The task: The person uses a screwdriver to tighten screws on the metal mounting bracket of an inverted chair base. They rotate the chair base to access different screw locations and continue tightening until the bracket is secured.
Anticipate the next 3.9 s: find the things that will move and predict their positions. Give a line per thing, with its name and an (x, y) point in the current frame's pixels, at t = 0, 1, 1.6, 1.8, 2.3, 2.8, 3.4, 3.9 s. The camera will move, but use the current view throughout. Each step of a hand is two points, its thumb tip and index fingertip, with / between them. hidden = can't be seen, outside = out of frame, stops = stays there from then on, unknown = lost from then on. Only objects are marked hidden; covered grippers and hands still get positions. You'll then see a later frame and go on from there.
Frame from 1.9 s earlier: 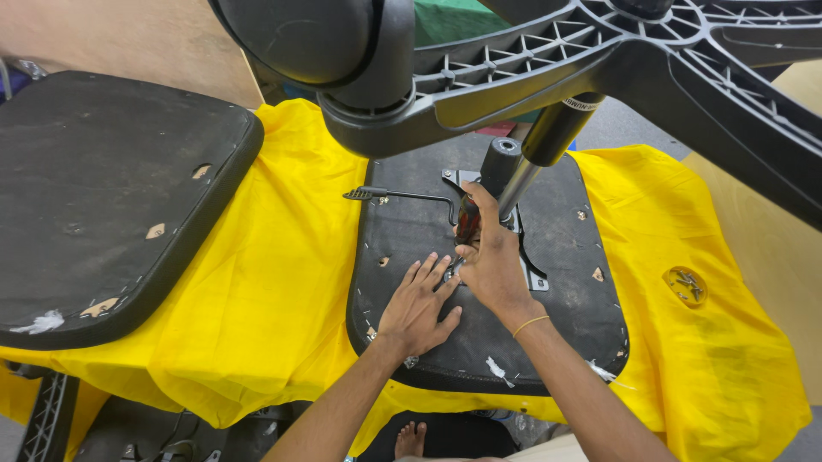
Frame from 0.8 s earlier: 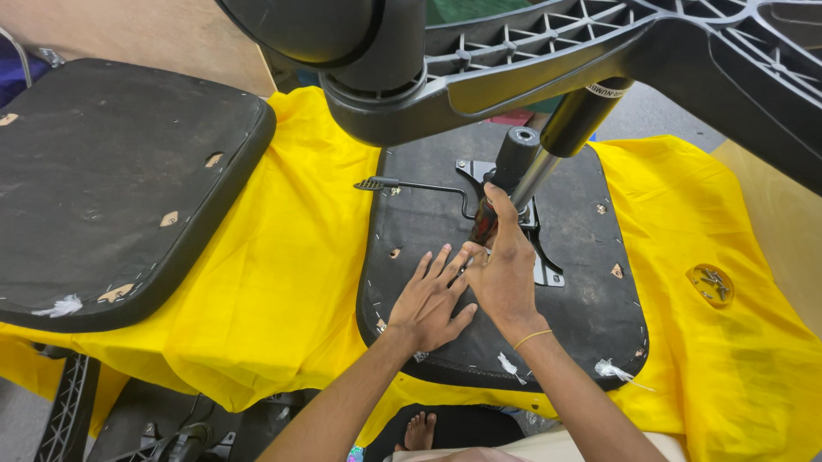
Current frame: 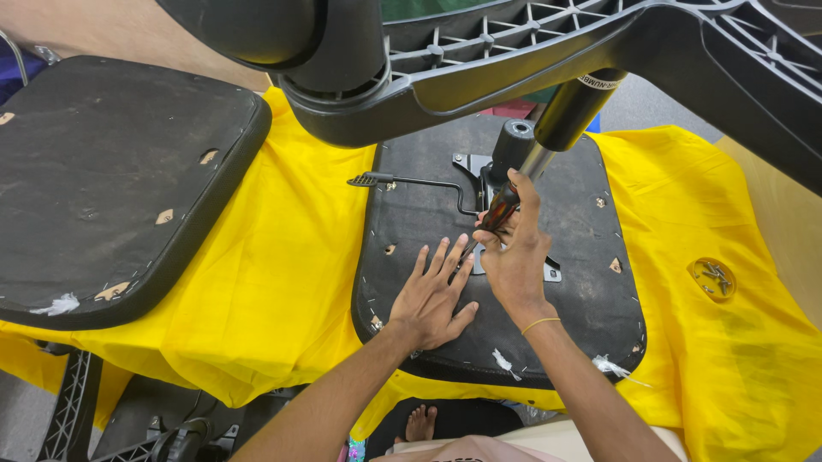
red and black screwdriver: (493, 218) (484, 206) (474, 216) (487, 215) (480, 213) (482, 211) (637, 328) (578, 300)
left hand: (475, 306)/(467, 255) (467, 296)/(455, 269) (470, 304)/(455, 270) (471, 304)/(456, 270) (469, 304)/(455, 271) (466, 301)/(456, 267) (425, 373)/(416, 331) (448, 373)/(439, 326)
right hand: (478, 231)/(512, 174) (477, 222)/(490, 160) (464, 226)/(470, 175) (472, 221)/(491, 172) (471, 223)/(481, 168) (467, 225)/(495, 169) (621, 295)/(617, 290) (565, 308)/(574, 307)

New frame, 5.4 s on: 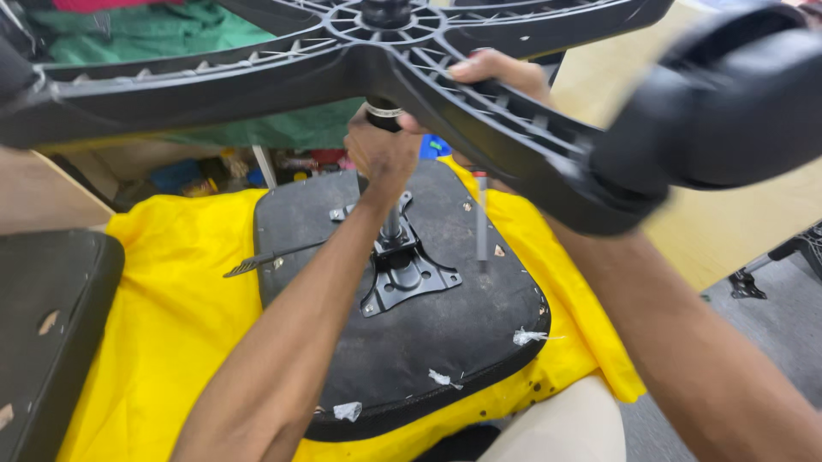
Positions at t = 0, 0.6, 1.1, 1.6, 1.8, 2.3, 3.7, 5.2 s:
red and black screwdriver: (482, 193) (470, 191) hidden hidden hidden hidden (549, 308) (538, 294)
black chair seat with wheeled base: (393, 240) (412, 235) (400, 234) (370, 228) (367, 229) (372, 235) (371, 223) (360, 226)
left hand: (422, 112)/(394, 116) (424, 112)/(418, 102) (414, 110)/(415, 95) (363, 115)/(385, 109) (353, 125)/(374, 120) (339, 165)/(376, 141) (389, 96)/(351, 74) (254, 342)/(234, 371)
right hand: (463, 71)/(415, 117) (428, 219)/(450, 209) (734, 243)/(773, 273) (751, 218)/(783, 246) (761, 218)/(790, 246) (774, 236)/(797, 264) (511, 284)/(539, 301) (524, 297)/(536, 292)

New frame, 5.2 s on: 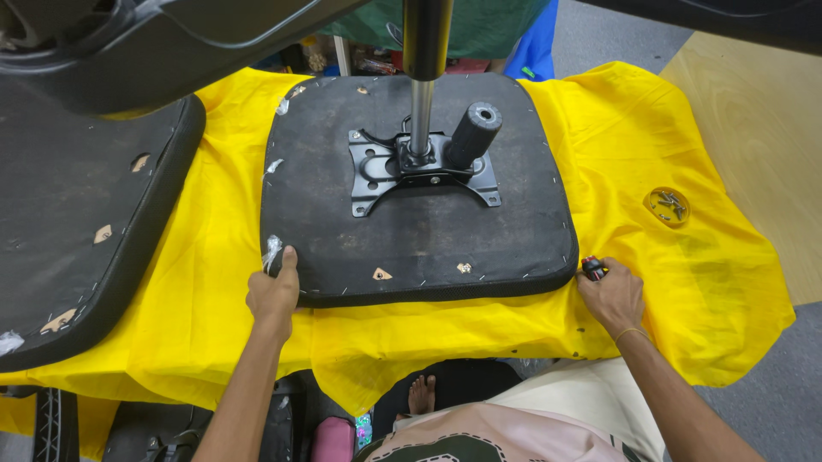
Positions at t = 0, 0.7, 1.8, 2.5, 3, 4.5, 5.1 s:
red and black screwdriver: (597, 273) (625, 268) (430, 264) (425, 231) (401, 231) (371, 222) (365, 236)
long metal screw: hidden (580, 258) (351, 277) (343, 279) (308, 289) (335, 263) hidden
left hand: (295, 251)/(274, 273) (307, 266)/(260, 256) (374, 283)/(382, 270) (395, 279)/(386, 272) (394, 281)/(387, 274) (388, 281)/(385, 277) (387, 282)/(385, 278)
right hand: (581, 273)/(595, 270) (585, 261)/(602, 264) (393, 267)/(393, 265) (418, 209)/(421, 194) (395, 227)/(413, 193) (351, 245)/(360, 175) (363, 261)/(361, 203)

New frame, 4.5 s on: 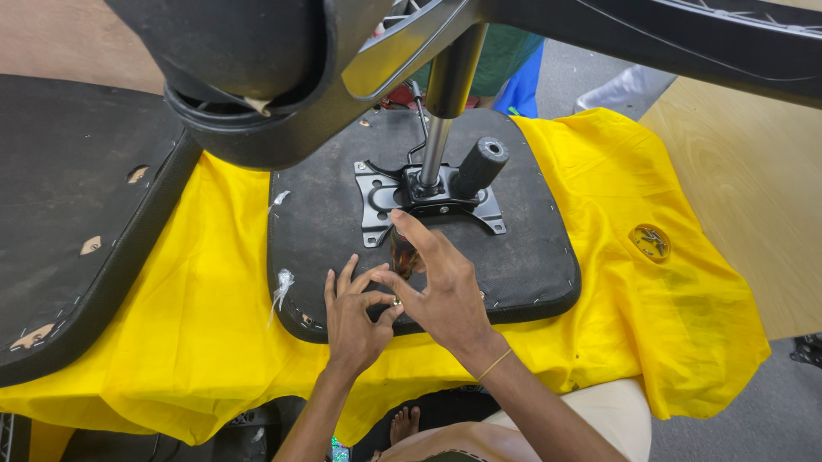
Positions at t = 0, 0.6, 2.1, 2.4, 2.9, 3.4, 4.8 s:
right hand: (378, 277)/(397, 211) (391, 294)/(402, 240) (391, 284)/(399, 217) (395, 277)/(408, 213) (386, 279)/(403, 216) (378, 281)/(397, 219) (396, 280)/(395, 220)

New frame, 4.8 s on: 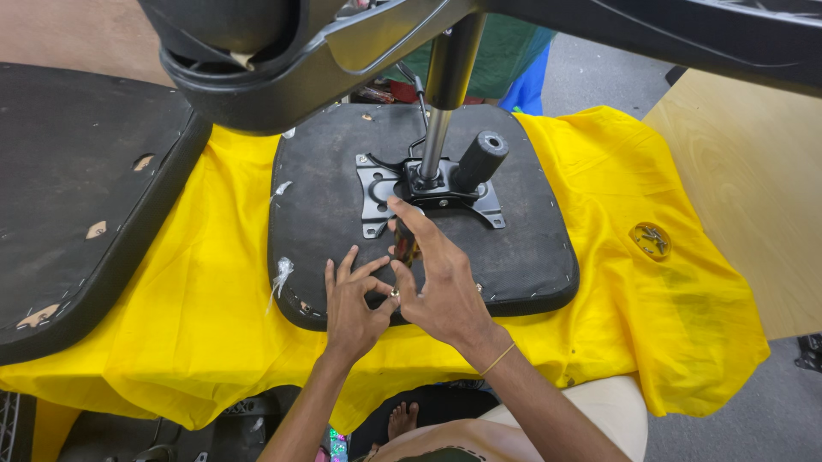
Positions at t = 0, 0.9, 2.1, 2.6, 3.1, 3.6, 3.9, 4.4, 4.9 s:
right hand: (394, 265)/(394, 204) (395, 266)/(401, 205) (387, 265)/(409, 208) (385, 265)/(402, 205) (381, 270)/(396, 212) (386, 274)/(389, 214) (376, 270)/(398, 215) (389, 267)/(413, 211) (382, 268)/(409, 206)

